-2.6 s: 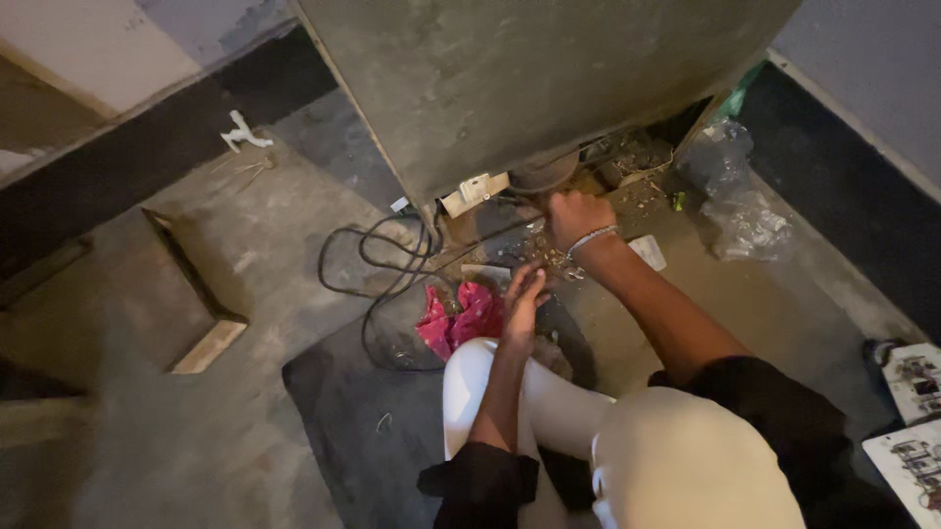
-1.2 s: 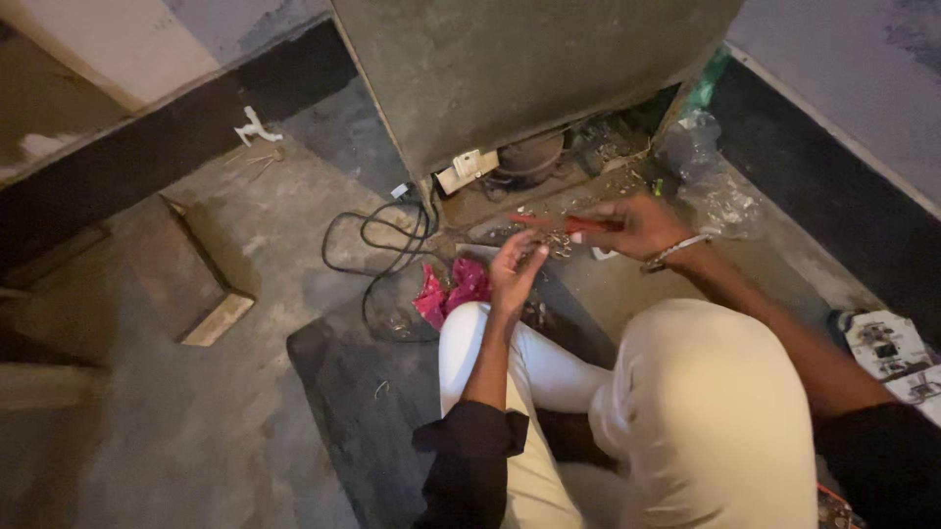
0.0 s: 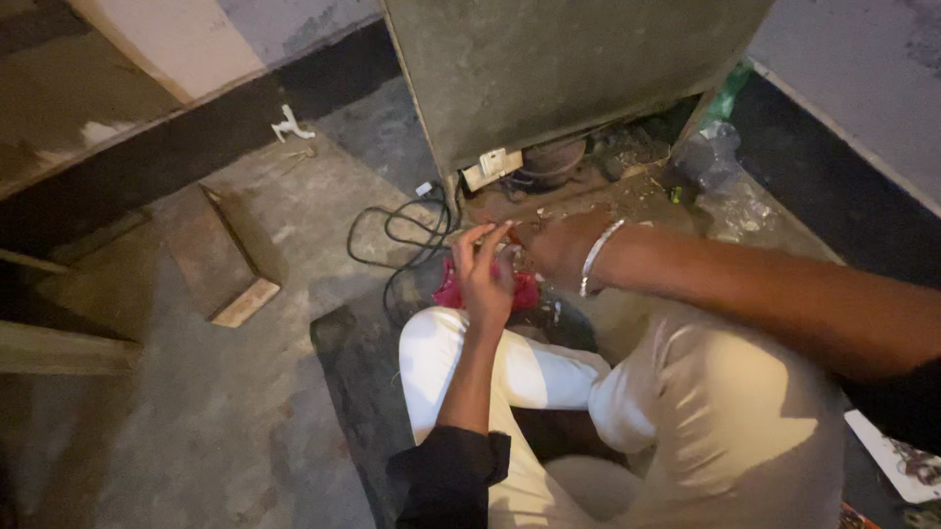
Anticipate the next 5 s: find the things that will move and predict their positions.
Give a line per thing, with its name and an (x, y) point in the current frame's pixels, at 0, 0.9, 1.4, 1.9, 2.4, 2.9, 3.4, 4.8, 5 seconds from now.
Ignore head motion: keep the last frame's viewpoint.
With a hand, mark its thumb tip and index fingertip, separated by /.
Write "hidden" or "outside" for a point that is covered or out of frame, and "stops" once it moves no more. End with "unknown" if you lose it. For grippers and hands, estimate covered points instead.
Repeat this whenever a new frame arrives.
red-handled screwdriver: (515, 235) (533, 242) (529, 248) (527, 252) (510, 271) hidden hidden (581, 287) (595, 269)
left hand: (507, 251)/(505, 228) (529, 255)/(530, 240) (519, 254)/(519, 240) (517, 246)/(529, 242) (512, 264)/(528, 263) (523, 280)/(537, 286) (528, 278)/(533, 282) (515, 228)/(529, 221) (515, 251)/(520, 246)
right hand: (548, 272)/(533, 245) (571, 282)/(557, 248) (573, 298)/(559, 257) (541, 284)/(550, 265) (520, 279)/(528, 280) (530, 306)/(536, 306) (540, 302)/(541, 302) (580, 296)/(589, 290) (588, 277)/(596, 255)

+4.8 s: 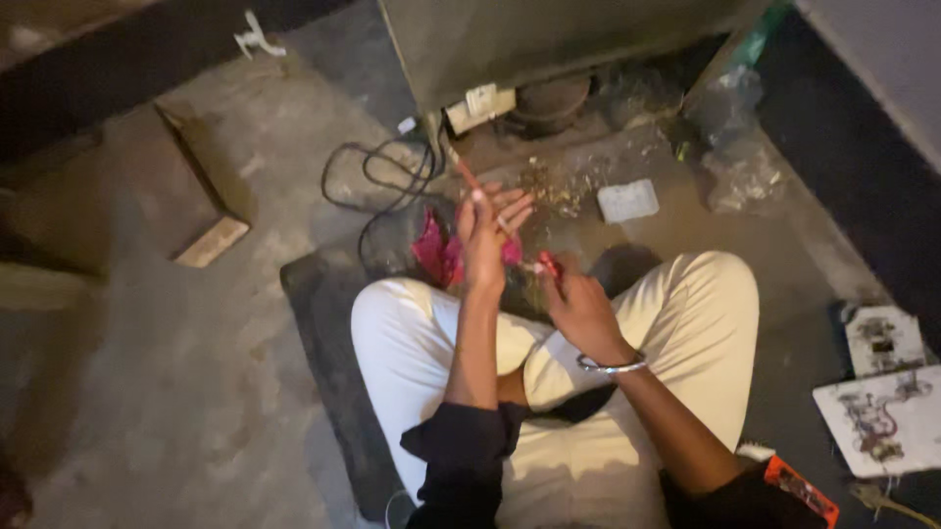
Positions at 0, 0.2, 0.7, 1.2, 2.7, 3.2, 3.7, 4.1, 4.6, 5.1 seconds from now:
red-handled screwdriver: (548, 264) (563, 247) (555, 252) (548, 262) (509, 280) (513, 281) (512, 278) (514, 224) (504, 181) (504, 178)
left hand: (481, 193)/(500, 186) (481, 219)/(487, 214) (490, 249)/(501, 228) (486, 257)/(495, 235) (473, 253)/(477, 241) (482, 253)/(484, 247) (492, 257)/(495, 253) (495, 252)/(496, 236) (483, 244)/(484, 234) (482, 241)/(484, 232)
right hand: (546, 274)/(557, 267) (553, 257)/(565, 233) (569, 271)/(576, 245) (572, 283)/(575, 255) (524, 306)/(530, 285) (522, 303)/(533, 291) (520, 300)/(534, 289) (520, 254)/(522, 232) (511, 204)/(514, 188) (508, 201)/(512, 186)

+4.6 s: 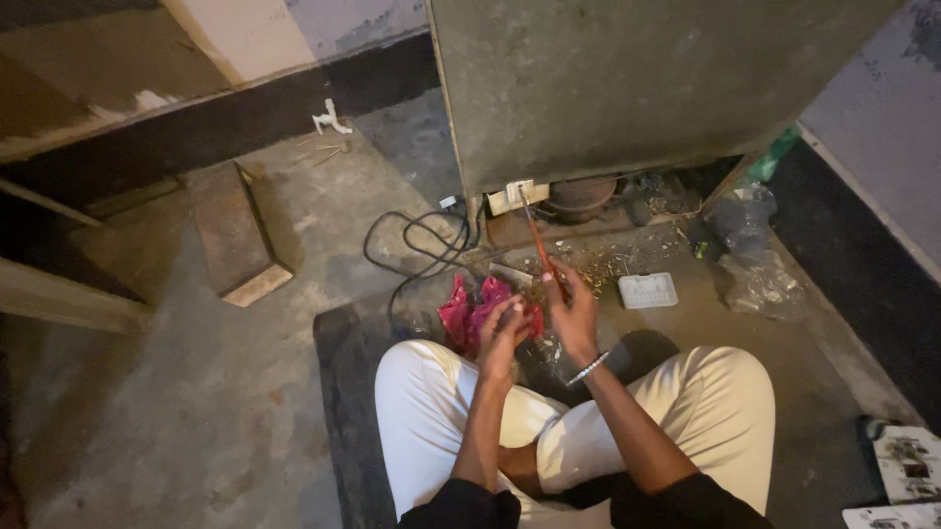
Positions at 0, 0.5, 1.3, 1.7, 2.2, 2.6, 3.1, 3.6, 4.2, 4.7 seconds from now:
left hand: (518, 309)/(519, 300) (517, 306)/(519, 298) (518, 310)/(520, 300) (518, 314)/(521, 299) (515, 312)/(519, 302) (512, 305)/(518, 303) (533, 261)/(532, 246) (547, 242)/(536, 231) (547, 251)/(535, 239) (539, 248)/(533, 232)
right hand: (548, 275)/(551, 260) (545, 272)/(549, 258) (554, 273)/(544, 268) (541, 270)/(542, 255) (527, 288)/(538, 262) (570, 273)/(548, 264) (553, 274)/(550, 260) (567, 267)/(570, 259) (536, 289)/(549, 288) (548, 286)/(533, 300)

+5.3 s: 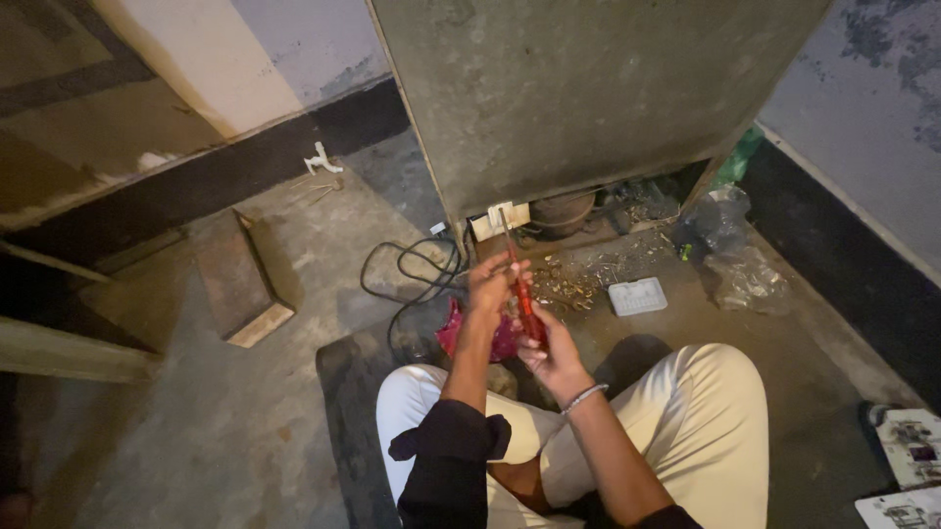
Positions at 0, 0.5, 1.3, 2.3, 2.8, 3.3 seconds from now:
right hand: (537, 302)/(525, 315) (545, 294)/(531, 310) (541, 291)/(528, 300) (519, 303)/(543, 288) (532, 305)/(557, 286) (534, 299)/(542, 293)

